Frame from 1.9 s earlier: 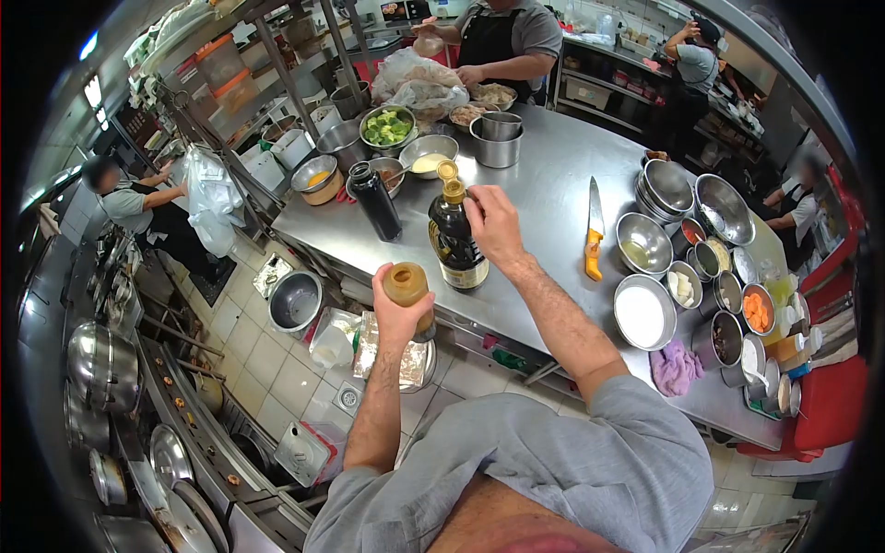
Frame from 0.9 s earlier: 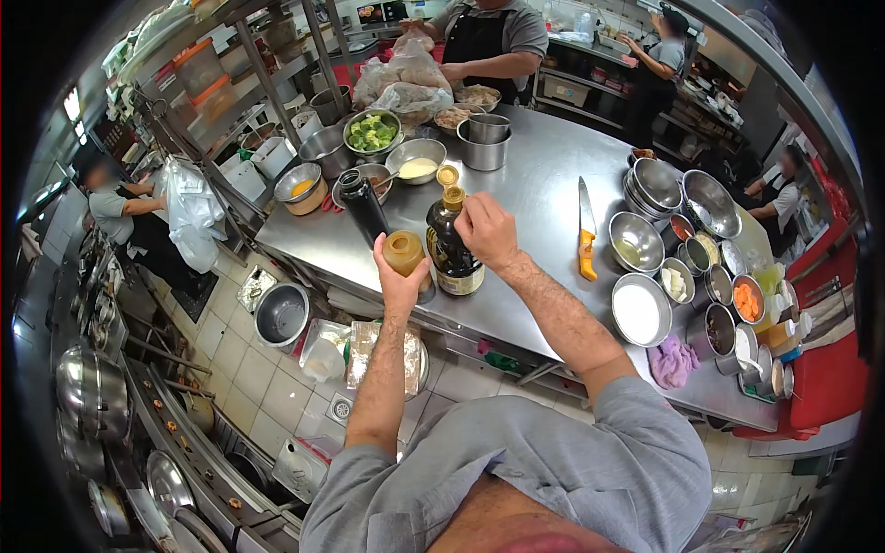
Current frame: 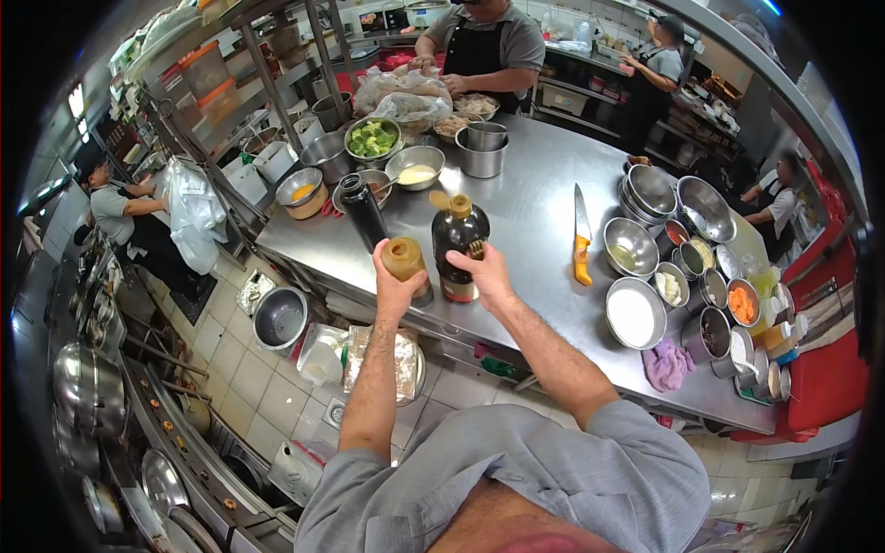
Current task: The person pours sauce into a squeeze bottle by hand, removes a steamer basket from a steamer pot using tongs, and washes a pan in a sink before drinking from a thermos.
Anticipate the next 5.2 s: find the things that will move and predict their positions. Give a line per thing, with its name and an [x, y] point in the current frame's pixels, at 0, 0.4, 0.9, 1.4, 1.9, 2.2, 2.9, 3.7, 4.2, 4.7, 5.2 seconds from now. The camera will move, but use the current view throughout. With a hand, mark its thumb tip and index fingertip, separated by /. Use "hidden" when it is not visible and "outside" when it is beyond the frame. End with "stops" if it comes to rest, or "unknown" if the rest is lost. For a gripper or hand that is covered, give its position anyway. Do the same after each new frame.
translucent amber squeeze bottle: [407, 267] [419, 265] [465, 259] stops
large soy sauce jug with gold flip cap: [460, 249] [508, 293] [548, 300] [530, 292] [519, 280] [518, 281] [519, 280] [526, 276] stops
left hand: [425, 273]/[389, 241] [439, 273]/[409, 238] [485, 267]/[457, 228] [520, 324]/[498, 277] [502, 298]/[469, 249] [497, 293]/[462, 248] [491, 286]/[458, 246] stops
right hand: [448, 256]/[457, 249] [523, 304]/[518, 287] [584, 304]/[563, 287] [555, 265]/[554, 272] [527, 255]/[539, 268] [517, 248]/[530, 266] [502, 241]/[528, 260] [500, 243]/[530, 255] [497, 243]/[528, 252] stops

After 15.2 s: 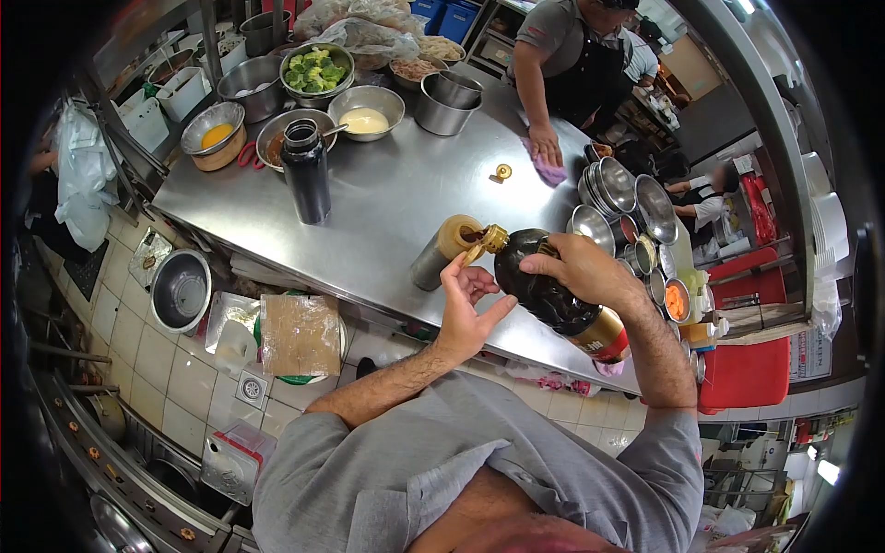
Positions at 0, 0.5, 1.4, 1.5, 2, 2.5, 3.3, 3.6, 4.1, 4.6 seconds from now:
translucent amber squeeze bottle: [442, 250] [442, 250] [442, 250] [442, 250] [442, 250] [442, 250] [442, 250] [442, 250] [442, 246] [470, 305]
large soy sauce jug with gold flip cap: [557, 294] [557, 293] [556, 294] [556, 294] [538, 293] [542, 275] [538, 268] stops
small amber nozzle cap: [503, 171] [503, 171] [503, 171] [503, 171] [503, 171] [503, 171] [503, 171] [535, 187] [600, 224] [580, 353]
right hand: [526, 263]/[547, 265] [527, 264]/[548, 265] [525, 263]/[546, 263] [526, 264]/[545, 263] [526, 265]/[542, 267] [572, 262]/[570, 276] [507, 177]/[515, 156] [499, 174]/[503, 165] [607, 211]/[600, 215] [571, 365]/[570, 337]

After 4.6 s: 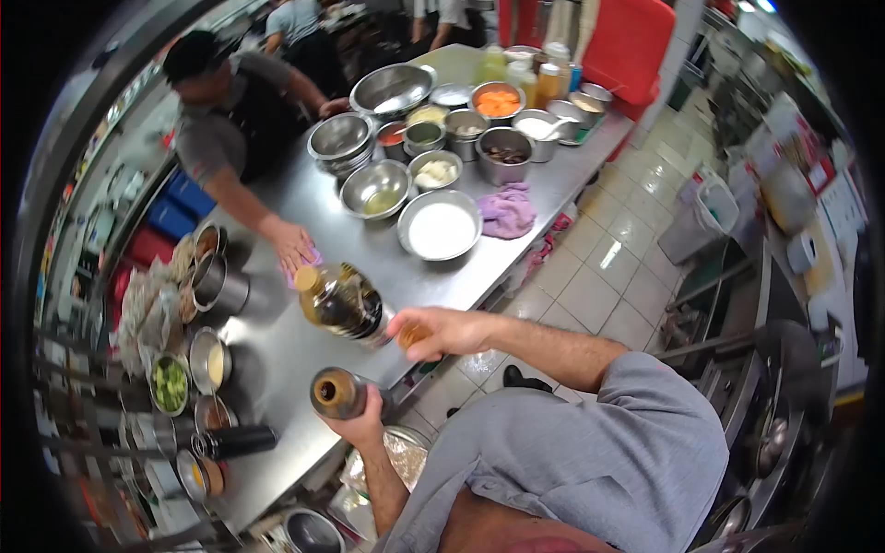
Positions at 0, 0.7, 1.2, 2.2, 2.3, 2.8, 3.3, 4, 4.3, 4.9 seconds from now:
translucent amber squeeze bottle: [344, 395] [581, 283] [642, 187] [595, 58] [591, 58] [577, 60] [577, 65] [582, 69] stops
small amber nozzle cap: [412, 335] hidden hidden [630, 24] hidden hidden hidden hidden [616, 52] hidden
left hand: [373, 386]/[324, 384] [623, 284]/[588, 251] [665, 190]/[647, 157] [616, 59]/[595, 42] [611, 56]/[591, 40] [596, 58]/[576, 45] [590, 62]/[573, 53] [598, 116]/[579, 111] [597, 193]/[577, 197] [582, 311]/[561, 329]
right hand: [411, 360]/[391, 338] [641, 270]/[620, 254] [679, 164]/[671, 154] [623, 41]/[614, 32] [618, 45]/[606, 38] [598, 39]/[592, 37] [589, 50]/[585, 47] [582, 52]/[572, 43] [564, 99]/[547, 96] [288, 261]/[224, 236]

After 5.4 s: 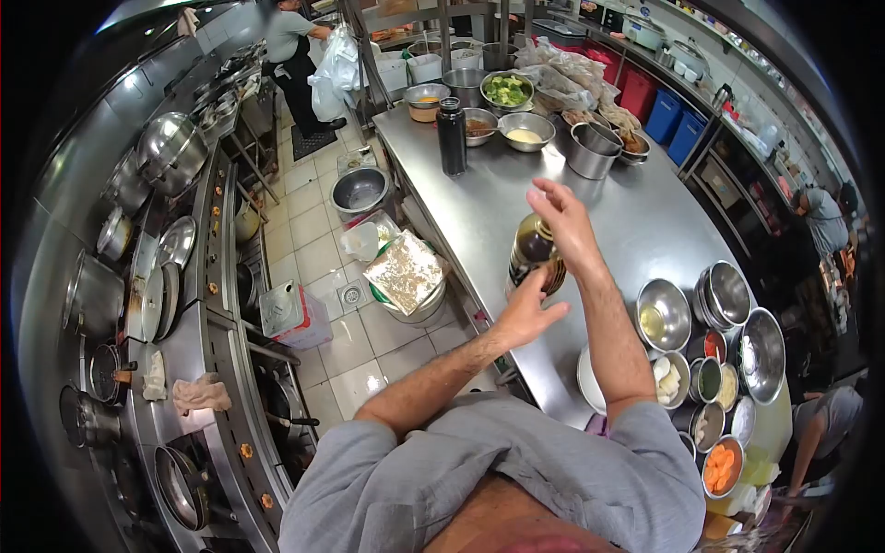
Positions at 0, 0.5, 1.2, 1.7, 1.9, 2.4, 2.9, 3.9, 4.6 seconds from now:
large soy sauce jug with gold flip cap: [535, 253] [432, 243] [313, 279] [392, 261] [417, 252] hidden hidden hidden hidden
black thermos: [452, 137] [452, 137] [451, 135] [465, 205] [474, 255] [463, 206] [425, 111] [371, 46] [342, 38]
left hand: [566, 306]/[553, 264] [418, 230]/[419, 236] [316, 265]/[312, 274] [399, 232]/[396, 243] [430, 215]/[425, 223] [461, 215]/[465, 214] [417, 255]/[414, 243] [349, 304]/[340, 299] [346, 307]/[337, 303]
right hand: [532, 195]/[535, 185] [449, 154]/[478, 137] [432, 144]/[467, 129] [434, 207]/[480, 196] [436, 252]/[486, 251] [430, 208]/[490, 181] [420, 115]/[454, 65] [375, 54]/[377, 3] [348, 40]/outside

